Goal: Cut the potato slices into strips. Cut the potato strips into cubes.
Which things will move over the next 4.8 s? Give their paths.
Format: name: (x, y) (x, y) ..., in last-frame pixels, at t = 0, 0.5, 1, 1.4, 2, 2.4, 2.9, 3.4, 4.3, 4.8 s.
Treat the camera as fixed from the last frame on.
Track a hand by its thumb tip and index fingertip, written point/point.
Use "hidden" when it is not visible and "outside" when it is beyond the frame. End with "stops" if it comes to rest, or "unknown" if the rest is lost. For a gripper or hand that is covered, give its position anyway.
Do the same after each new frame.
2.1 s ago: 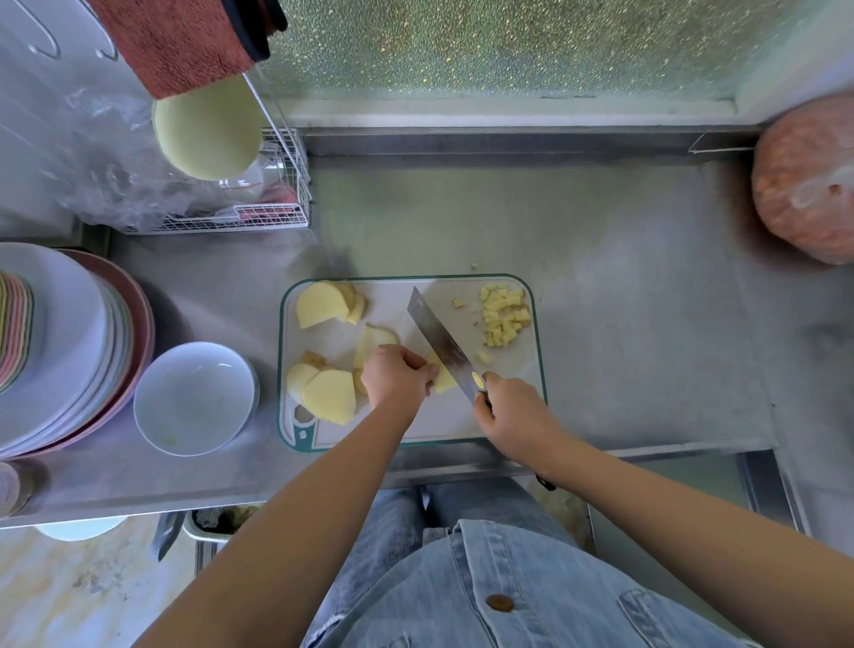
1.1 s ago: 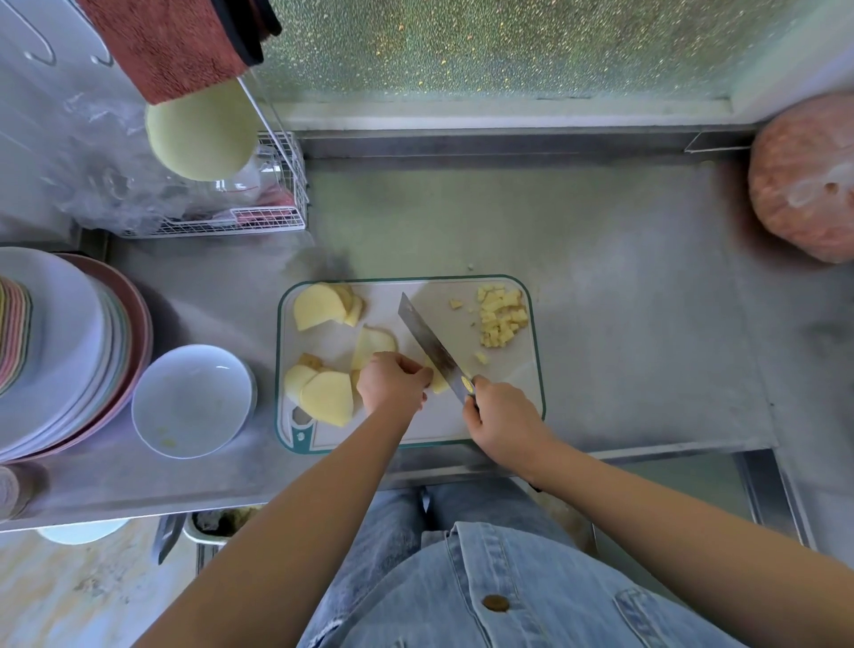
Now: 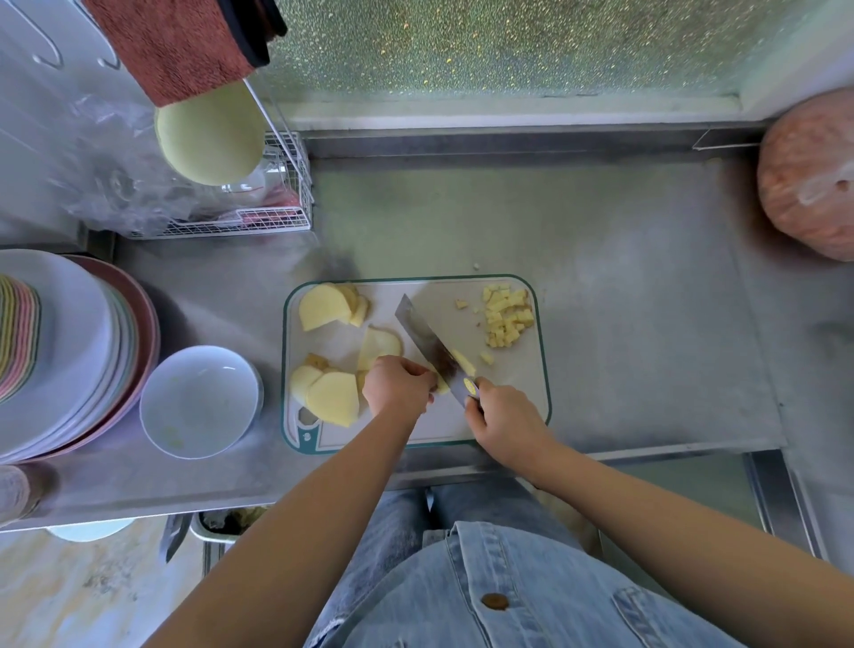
black-handled kitchen knife: (450, 371) (467, 373) (462, 375) (432, 362) (415, 405) (402, 380) (507, 338) (508, 350) (533, 339) (543, 340)
potato slice cut into strips: (450, 374) (433, 390) (455, 366) (431, 372) (415, 366) (427, 368) (442, 365) (447, 374) hidden hidden
left hand: (426, 374)/(433, 385) (422, 380)/(423, 393) (405, 341)/(434, 366) (397, 350)/(419, 378) (356, 364)/(382, 395) (332, 343)/(346, 381) (453, 379)/(451, 337) (430, 390)/(444, 350) (472, 338)/(480, 328) (483, 337)/(480, 331)
right hand: (469, 395)/(483, 408) (474, 395)/(494, 411) (487, 399)/(491, 394) (432, 384)/(441, 372) (418, 381)/(425, 377) (431, 349)/(443, 362) (526, 378)/(519, 361) (523, 386)/(520, 370) (543, 375)/(542, 358) (555, 376)/(550, 358)

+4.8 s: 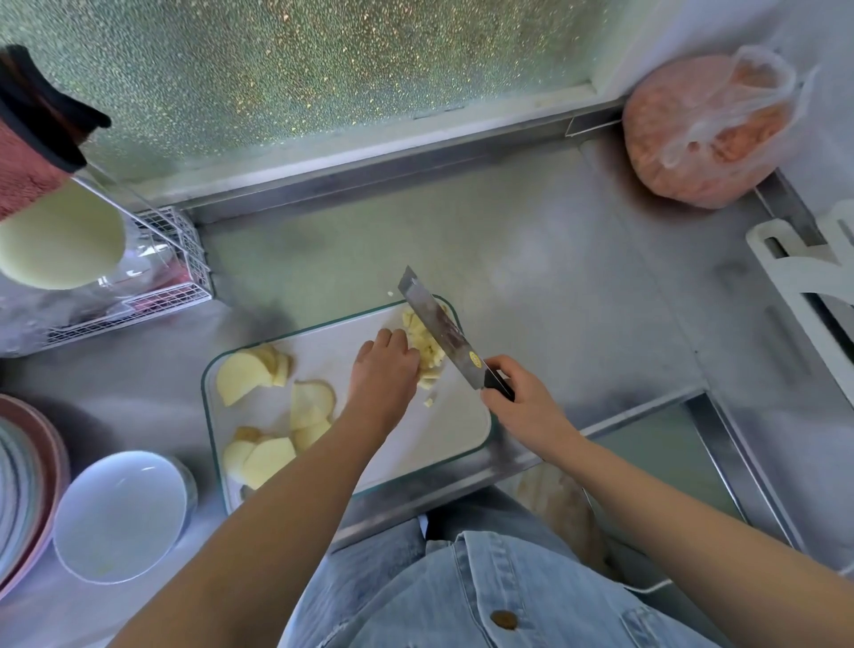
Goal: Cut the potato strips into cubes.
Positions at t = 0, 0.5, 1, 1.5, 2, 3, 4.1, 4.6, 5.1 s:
black-handled kitchen knife: (463, 354) (456, 351) (454, 406) (447, 396) (433, 399) (397, 389) (395, 380) (390, 388) (388, 395)
potato slice cut into strips: hidden (389, 404) (374, 400) (372, 396) (374, 399) (380, 399) (372, 400) (379, 398) (382, 402)
left hand: (410, 364)/(408, 357) (388, 351)/(377, 348) (347, 378)/(339, 380) (388, 397)/(346, 356) (386, 404)/(364, 363) (368, 401)/(366, 375) (361, 419)/(352, 388) (368, 424)/(367, 414) (360, 440)/(366, 415)
right hand: (482, 386)/(473, 370) (475, 384)/(469, 372) (477, 435)/(479, 438) (466, 420)/(481, 432) (449, 423)/(462, 430) (416, 411)/(424, 417) (413, 395)/(430, 407) (409, 407)/(414, 408) (404, 416)/(409, 421)

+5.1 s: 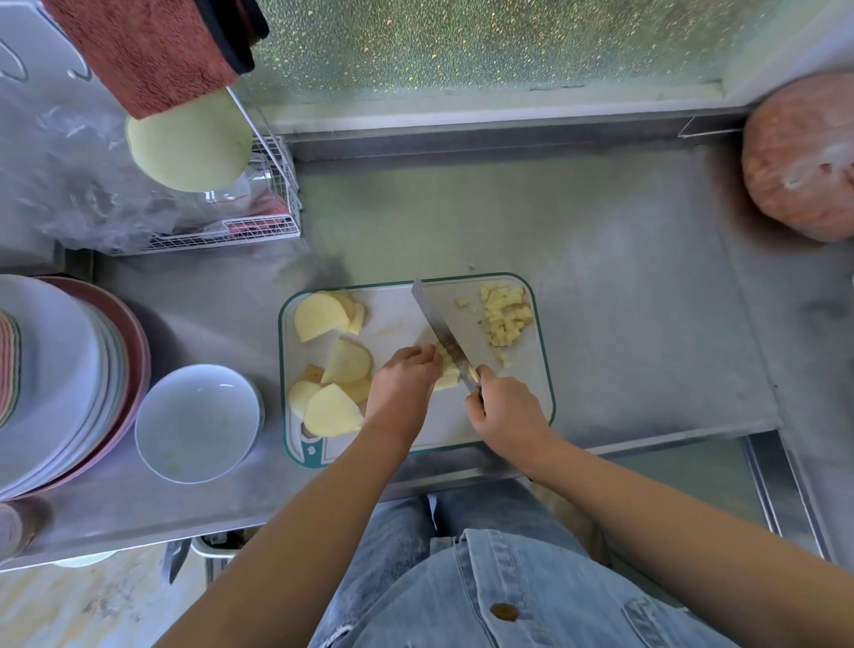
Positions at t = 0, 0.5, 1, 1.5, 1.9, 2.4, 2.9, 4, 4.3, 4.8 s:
black-handled kitchen knife: (460, 363) (465, 363) (455, 369) (460, 364) (457, 366) (449, 371) (458, 363) (448, 368) (439, 375) (435, 378)
potato slice cut into strips: (446, 370) (443, 368) (444, 371) (443, 372) (438, 373) (440, 373) (435, 372) (427, 376) stops
left hand: (417, 402)/(429, 380) (434, 386)/(432, 372) (429, 393)/(432, 376) (433, 385)/(433, 363) (426, 381)/(423, 373) (426, 381)/(422, 372) (427, 390)/(421, 368) (419, 391)/(411, 366) (412, 390)/(409, 383) (410, 385)/(409, 381)
right hand: (472, 387)/(477, 393) (479, 387)/(488, 397) (465, 392)/(467, 379) (476, 386)/(480, 391) (473, 386)/(475, 391) (461, 391)/(462, 379) (469, 386)/(473, 371) (460, 392)/(462, 385) (453, 395)/(454, 386) (445, 402)/(448, 391)

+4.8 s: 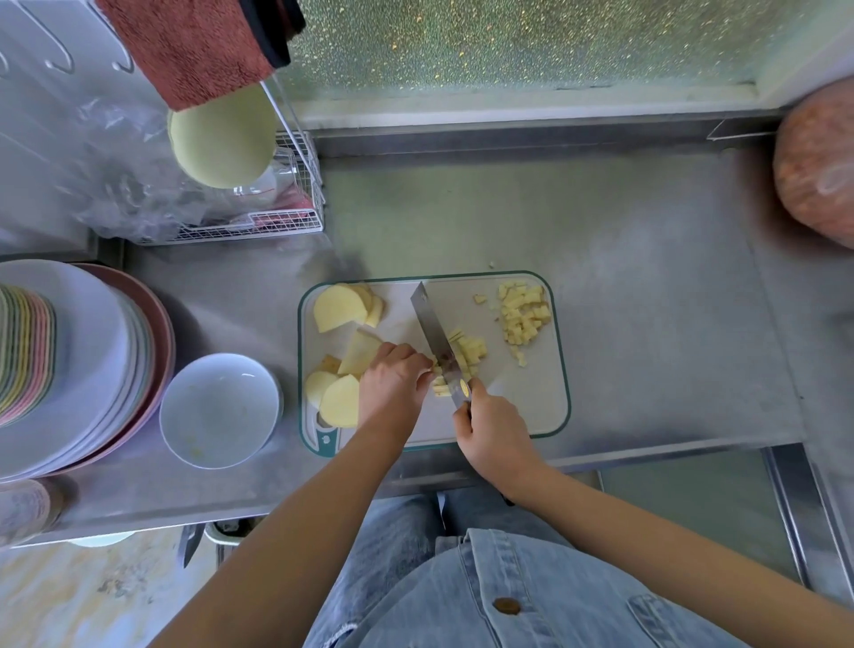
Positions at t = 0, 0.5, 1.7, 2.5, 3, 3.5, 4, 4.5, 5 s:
black-handled kitchen knife: (452, 375) (459, 374) (457, 364) (498, 347) (505, 344) (549, 323) (495, 330) (485, 354) (475, 341)
pile of diced potato: (523, 311) (523, 311) (523, 311) (540, 323) (574, 323) (574, 323) (574, 323) (574, 323) (564, 304)
left hand: (426, 382)/(426, 377) (430, 395)/(422, 381) (425, 400)/(419, 389) (403, 381)/(397, 355) (413, 368)/(411, 347) (506, 345)/(499, 308) (476, 303)/(486, 315) (447, 320)/(465, 325) (431, 310)/(446, 320)
right hand: (461, 400)/(464, 389) (473, 397)/(472, 389) (470, 387)/(474, 394) (512, 361)/(513, 357) (516, 361)/(517, 370) (550, 345)/(557, 356) (516, 359)/(503, 332) (502, 330)/(480, 301) (525, 326)/(491, 300)

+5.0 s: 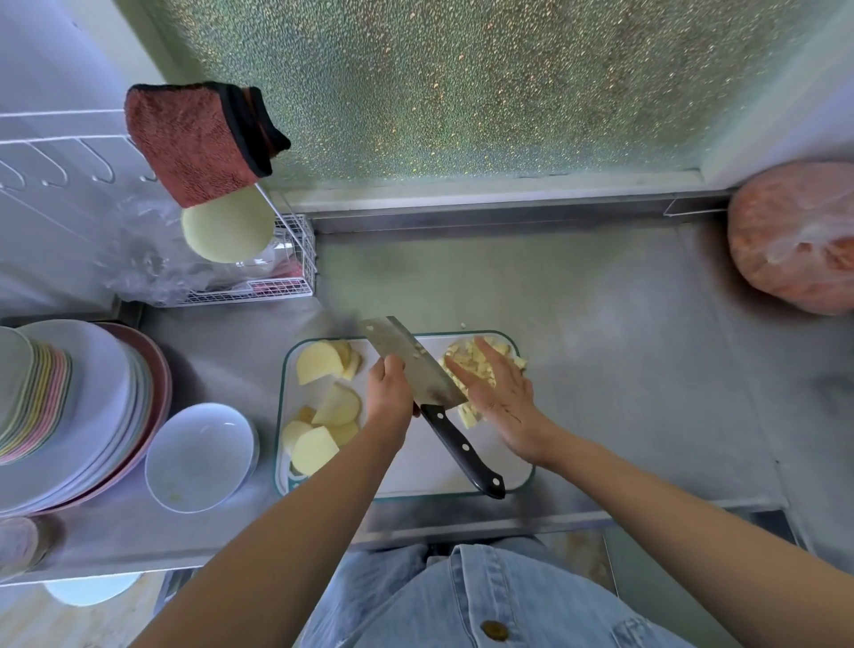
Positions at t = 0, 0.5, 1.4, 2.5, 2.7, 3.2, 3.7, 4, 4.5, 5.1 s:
black-handled kitchen knife: (434, 395) (428, 403) (452, 409) (508, 377) (519, 359) (517, 361) (462, 380) (426, 394) stops
pile of diced potato: (482, 362) (484, 360) (484, 370) (474, 379) (475, 376) stops
left hand: (395, 367)/(406, 376) (402, 367)/(415, 377) (425, 377)/(435, 395) (435, 416)/(408, 366) (432, 418)/(407, 366) (430, 416)/(407, 365) (376, 394)/(387, 380) (300, 416)/(310, 400) (311, 363)/(302, 337) (309, 345)/(299, 348)
right hand: (472, 383)/(447, 358) (443, 372)/(431, 348) (448, 447)/(441, 412) (522, 413)/(514, 371) (532, 399)/(524, 358) (529, 394)/(522, 358) (477, 389)/(493, 412) (441, 403)/(448, 421) stops

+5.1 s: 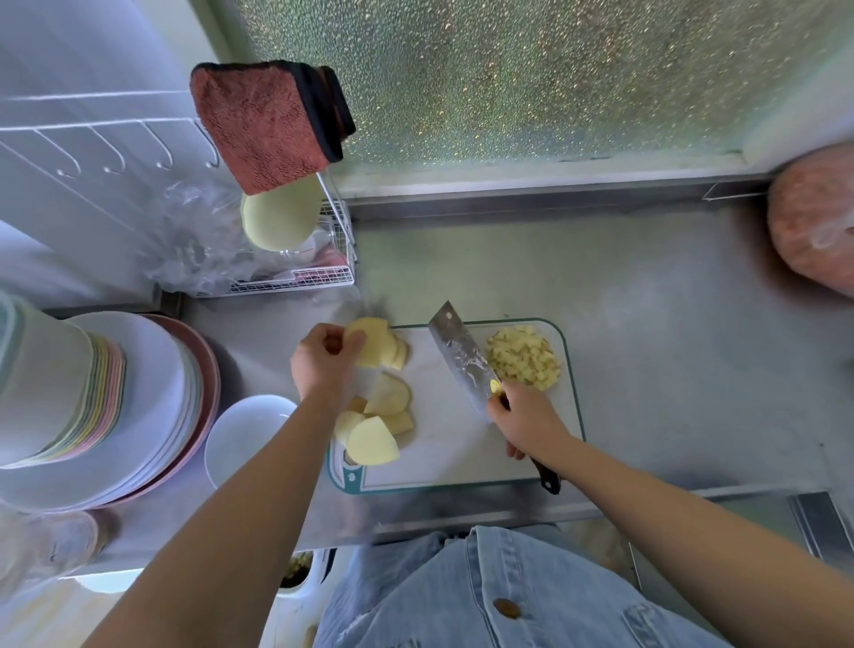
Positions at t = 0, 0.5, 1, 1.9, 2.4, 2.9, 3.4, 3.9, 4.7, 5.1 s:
black-handled kitchen knife: (482, 385) (441, 364) (438, 388) (510, 414) (526, 400) (522, 409) (522, 416) (522, 410) (513, 414) (505, 400)
broad half-round potato slice: (370, 341) (351, 369) (360, 385) (446, 406) (463, 398) (471, 391) (476, 400) stops
left hand: (360, 335)/(350, 338) (328, 364)/(329, 368) (333, 389)/(335, 388) (449, 427)/(433, 391) (462, 415)/(454, 368) (469, 404)/(444, 373) (483, 413)/(450, 379) (480, 411)/(474, 385) (483, 407)/(473, 394) (478, 415)/(471, 393)
right hand: (494, 397)/(503, 412) (460, 377)/(466, 388) (462, 396)/(477, 409) (524, 423)/(545, 444) (539, 411)/(556, 428) (538, 423)/(555, 441) (539, 431)/(551, 443) (536, 423)/(543, 428) (528, 430)/(527, 427) (518, 414)/(520, 415)

